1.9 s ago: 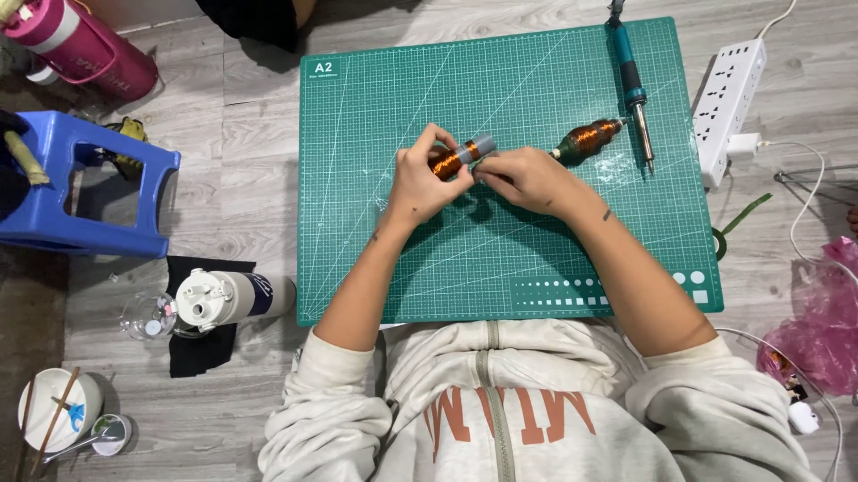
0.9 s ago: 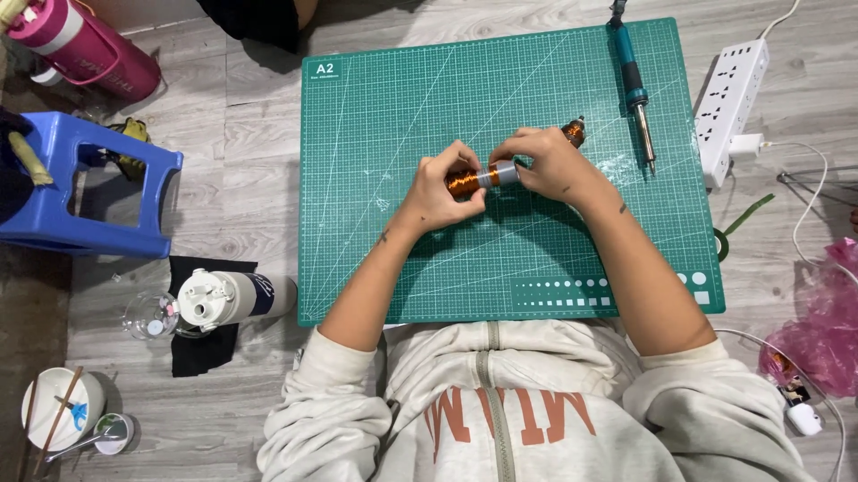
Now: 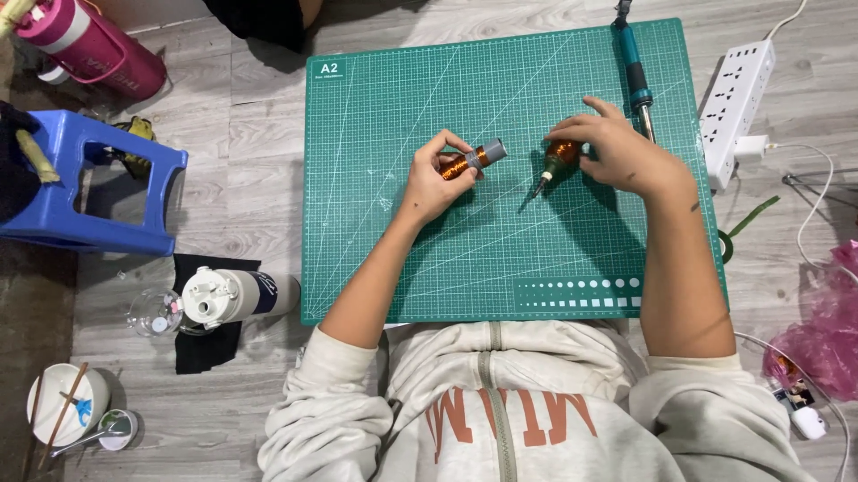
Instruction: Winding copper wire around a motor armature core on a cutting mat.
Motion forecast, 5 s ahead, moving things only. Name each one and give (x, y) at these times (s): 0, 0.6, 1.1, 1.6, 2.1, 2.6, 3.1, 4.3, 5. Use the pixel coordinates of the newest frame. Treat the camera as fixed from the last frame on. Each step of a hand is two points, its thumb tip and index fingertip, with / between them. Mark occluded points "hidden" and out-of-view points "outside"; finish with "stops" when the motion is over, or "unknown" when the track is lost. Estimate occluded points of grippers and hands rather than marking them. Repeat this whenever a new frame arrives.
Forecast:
grey tube spool wound with copper wire: (469, 161) (449, 146) (380, 120) (109, 142) (247, 161) (419, 160) (443, 159) (455, 158) (470, 181)
green motor armature with copper windings: (560, 157) (554, 136) (566, 121) (577, 117) (575, 115) (583, 119) stops
left hand: (475, 172)/(469, 152) (453, 152)/(447, 135) (383, 118)/(375, 106) (104, 146)/(88, 145) (262, 182)/(232, 140) (422, 179)/(415, 148) (450, 170)/(435, 146) (457, 173)/(447, 148) (477, 191)/(471, 166)
right hand: (588, 163)/(555, 138) (572, 148)/(557, 109) (583, 138)/(575, 99) (592, 130)/(582, 89) (604, 132)/(580, 80) (454, 178)/(436, 190) (471, 188)/(466, 187) (479, 193)/(468, 204) (499, 187)/(489, 187)

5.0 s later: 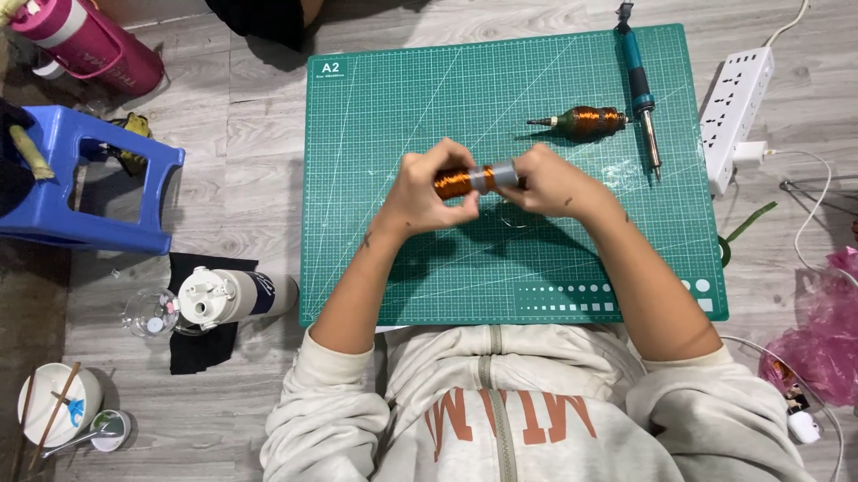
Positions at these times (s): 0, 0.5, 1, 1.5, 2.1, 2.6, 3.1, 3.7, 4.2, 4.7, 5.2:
grey tube spool wound with copper wire: (473, 179) (456, 164) (445, 157) (336, 115) (121, 129) (336, 130) (422, 146) (466, 181) (462, 173) (481, 193) (448, 162)
left hand: (480, 190)/(474, 164) (464, 174)/(455, 151) (454, 167)/(446, 143) (343, 125)/(329, 104) (122, 143)/(106, 122) (340, 151)/(330, 112) (428, 163)/(415, 136) (473, 191)/(462, 166) (466, 183)/(459, 160) (481, 205)/(475, 180) (449, 173)/(439, 153)
right hand: (502, 186)/(491, 186) (487, 189)/(481, 188) (511, 171)/(483, 136) (565, 136)/(546, 122) (716, 153)/(718, 134) (593, 128)/(613, 70) (447, 179)/(446, 178) (481, 157)/(480, 162) (485, 200)/(471, 204) (494, 155)/(477, 163) (473, 186)/(466, 190)

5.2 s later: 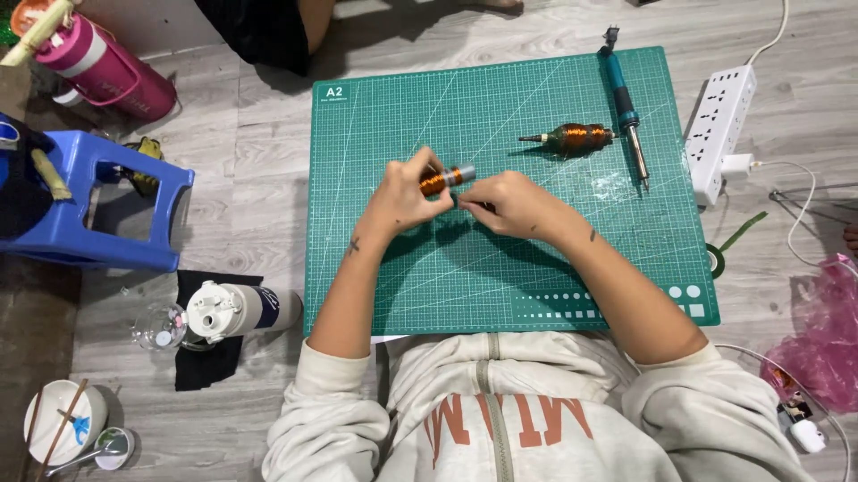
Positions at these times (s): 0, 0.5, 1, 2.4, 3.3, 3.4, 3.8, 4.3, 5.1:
grey tube spool wound with copper wire: (445, 179) (466, 206) (444, 175) (393, 139) (394, 139) (395, 138) (409, 133) (462, 148) (461, 162)
left hand: (446, 190)/(437, 171) (472, 220)/(469, 194) (445, 187)/(437, 168) (395, 148)/(402, 139) (395, 148)/(407, 136) (395, 147)/(406, 138) (407, 141)/(420, 138) (467, 158)/(462, 156) (465, 175)/(450, 162)
right hand: (470, 202)/(463, 205) (480, 182)/(477, 188) (472, 186)/(468, 187) (479, 166)/(465, 153) (487, 155)/(478, 143) (487, 152)/(482, 142) (488, 151)/(488, 149) (476, 165)/(471, 160) (474, 172)/(482, 172)

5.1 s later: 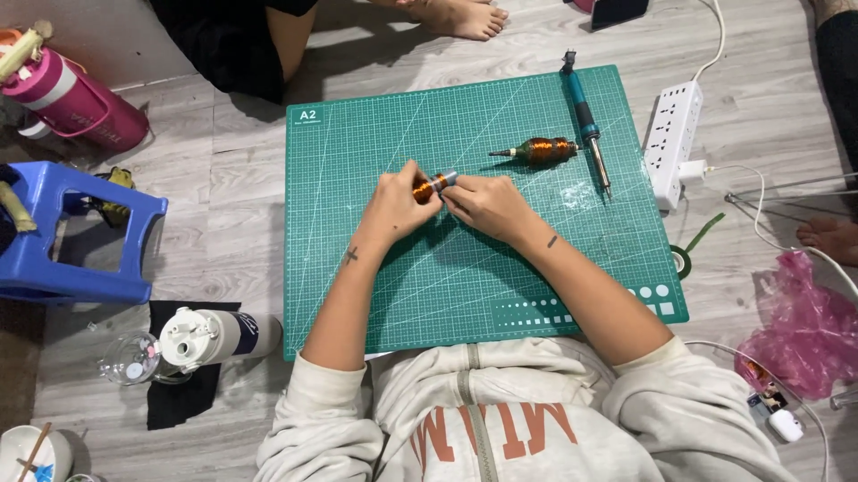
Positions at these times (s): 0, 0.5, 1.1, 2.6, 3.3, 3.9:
grey tube spool wound with copper wire: (433, 186) (444, 206) (445, 205) (417, 163) stops
left hand: (437, 198)/(422, 186) (444, 217)/(434, 206) (453, 217)/(444, 189) (412, 166)/(425, 164) stops
right hand: (445, 195)/(453, 195) (451, 195)/(461, 196) (454, 186)/(450, 187) (458, 178)/(452, 174) (455, 189)/(452, 187) (455, 193)/(451, 192)

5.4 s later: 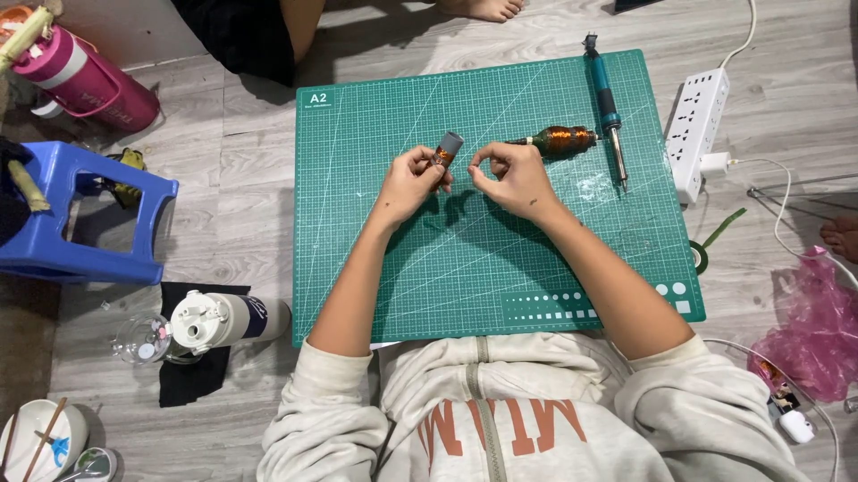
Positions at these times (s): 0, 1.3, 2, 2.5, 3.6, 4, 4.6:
left hand: (441, 169)/(445, 161) (453, 174)/(457, 171) (459, 174)/(463, 172) (457, 170)/(459, 169) (454, 167)/(450, 168) (447, 162)/(445, 164) (451, 169)/(449, 168)
right hand: (475, 169)/(475, 167) (474, 173)/(478, 172) (470, 178)/(472, 175) (479, 164)/(477, 165) (479, 165)/(472, 168) (478, 188)/(478, 188) (474, 174)/(473, 172)

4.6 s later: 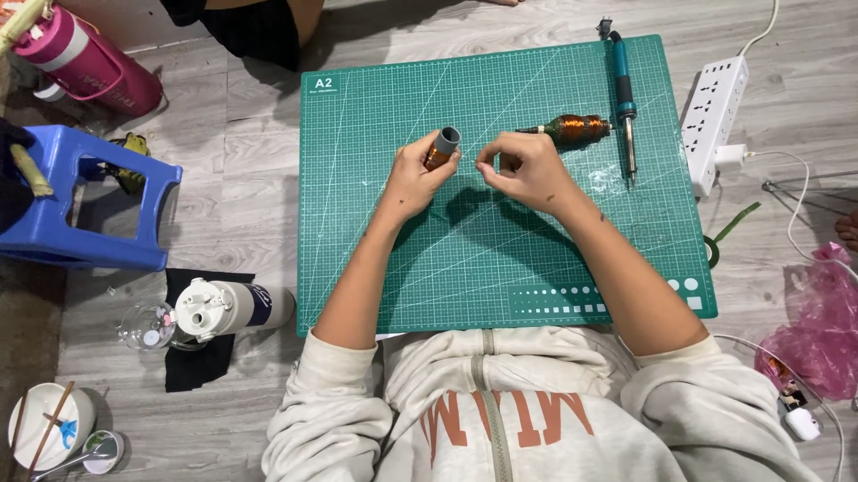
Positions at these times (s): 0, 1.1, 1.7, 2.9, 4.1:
grey tube spool wound with copper wire: (441, 149) (437, 153) (437, 155) (440, 169) (434, 166)
left hand: (459, 157)/(456, 157) (465, 161)/(466, 157) (465, 162)/(468, 155) (469, 161)/(473, 166) (465, 155)/(469, 160)

